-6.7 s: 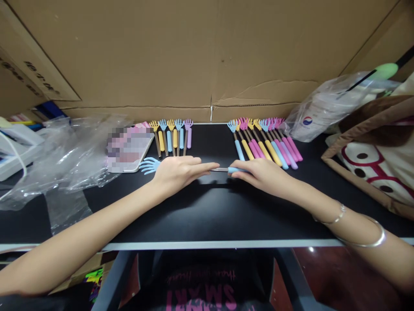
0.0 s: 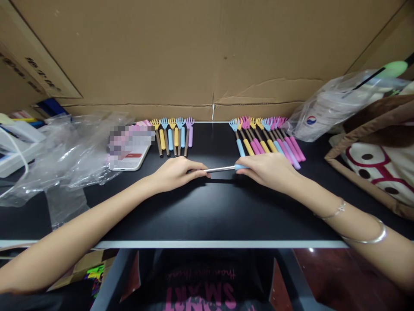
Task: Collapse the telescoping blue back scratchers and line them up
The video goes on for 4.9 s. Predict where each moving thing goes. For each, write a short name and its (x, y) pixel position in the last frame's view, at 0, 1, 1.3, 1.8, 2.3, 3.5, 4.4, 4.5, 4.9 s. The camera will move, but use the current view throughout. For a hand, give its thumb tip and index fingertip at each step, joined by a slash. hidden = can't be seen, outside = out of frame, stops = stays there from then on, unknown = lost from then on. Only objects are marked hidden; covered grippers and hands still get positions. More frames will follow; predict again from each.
blue telescoping back scratcher: (217, 169) (218, 168) (218, 168) (217, 166) (216, 166) (216, 164) (215, 160) stops
left hand: (206, 173)/(208, 176) (205, 174)/(208, 176) (204, 174)/(207, 176) (201, 170)/(205, 167) (203, 168)/(203, 162) (199, 167)/(199, 164) (198, 162)/(195, 162) (199, 162)/(198, 165) (201, 166)/(203, 168)
right hand: (237, 170)/(242, 167) (240, 167)/(242, 161) (240, 167)/(242, 162) (238, 166)/(239, 162) (235, 170)/(235, 169) (245, 167)/(250, 173) (244, 161)/(249, 160) (244, 159)/(249, 157) (247, 158)/(252, 155)

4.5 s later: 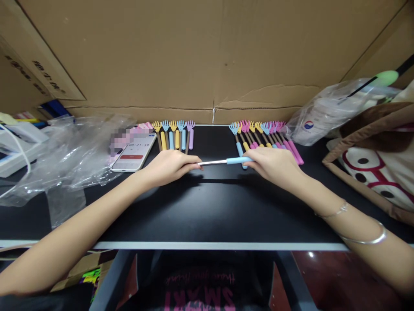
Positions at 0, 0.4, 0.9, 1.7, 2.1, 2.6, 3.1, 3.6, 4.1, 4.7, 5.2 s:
left hand: (199, 165)/(198, 167) (202, 168)/(204, 170) (201, 164)/(202, 160) (201, 165)/(201, 159) (201, 166)/(202, 160) (204, 169)/(204, 164) (207, 175)/(209, 175) (202, 167)/(202, 162) (201, 167)/(202, 164) (203, 162)/(195, 161) (204, 168)/(196, 168)
right hand: (244, 162)/(248, 160) (246, 161)/(251, 158) (244, 163)/(250, 161) (242, 173)/(246, 177) (242, 169)/(247, 171) (243, 167)/(247, 166) (245, 166)/(248, 162) (240, 167)/(241, 164) (236, 177)/(236, 184) (232, 175)/(236, 185) (235, 173)/(241, 174)

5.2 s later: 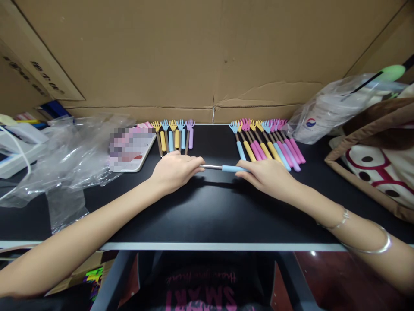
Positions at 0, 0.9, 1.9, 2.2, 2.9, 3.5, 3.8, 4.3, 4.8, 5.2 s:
blue telescoping back scratcher: (213, 167) (214, 165) (214, 171) (215, 169) (220, 161) (217, 162) (216, 164) (218, 168) (217, 164) (218, 158)
left hand: (204, 168)/(196, 167) (206, 166)/(205, 163) (208, 172)/(203, 170) (210, 171)/(207, 173) (200, 166)/(198, 165) (201, 163)/(198, 162) (200, 165)/(198, 162) (202, 168)/(200, 164) (201, 163)/(200, 160) (202, 160)/(203, 157)
right hand: (236, 173)/(242, 173) (236, 172)/(236, 165) (235, 175)/(242, 174) (236, 171)/(244, 168) (243, 164)/(248, 162) (239, 167)/(242, 166) (237, 170)/(239, 171) (237, 173)/(240, 182) (238, 170)/(240, 172) (248, 153)/(245, 156)

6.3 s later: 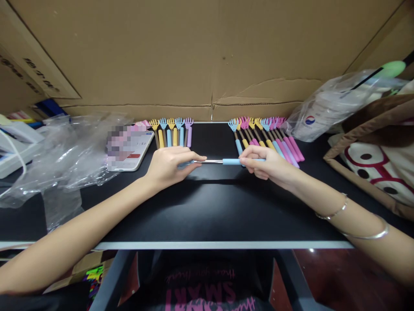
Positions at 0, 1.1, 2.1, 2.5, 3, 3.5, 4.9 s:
left hand: (201, 163)/(203, 160) (203, 164)/(204, 160) (197, 157)/(201, 151) (196, 158)/(202, 151) (197, 160)/(202, 154) (200, 161)/(203, 156) (200, 164)/(201, 159)
right hand: (238, 160)/(242, 161) (243, 158)/(242, 160) (251, 155)/(250, 156) (249, 154)/(249, 159) (246, 157)/(250, 167) (244, 159)/(251, 172) (242, 164)/(242, 173)

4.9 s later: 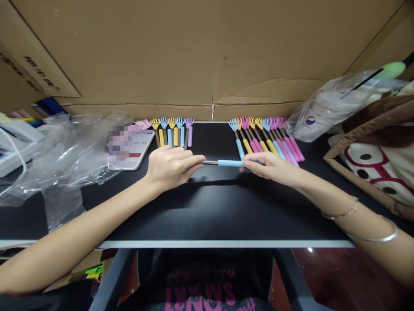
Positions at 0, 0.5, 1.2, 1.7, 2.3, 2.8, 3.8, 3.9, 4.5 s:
blue telescoping back scratcher: (215, 162) (215, 160) (216, 162) (219, 159) (224, 156) (224, 159) (223, 169) (222, 172) (220, 173)
left hand: (200, 163)/(201, 158) (203, 162)/(204, 157) (203, 163)/(203, 159) (201, 161)/(200, 154) (197, 161)/(193, 152) (198, 161)/(195, 154) (193, 176)/(197, 167) stops
right hand: (242, 164)/(242, 173) (242, 161)/(242, 165) (240, 164)/(237, 163) (245, 160)/(244, 160) (251, 160)/(251, 160) (247, 163)/(246, 163) (247, 173)/(246, 168) (246, 175)/(247, 171) (241, 176)/(242, 173)

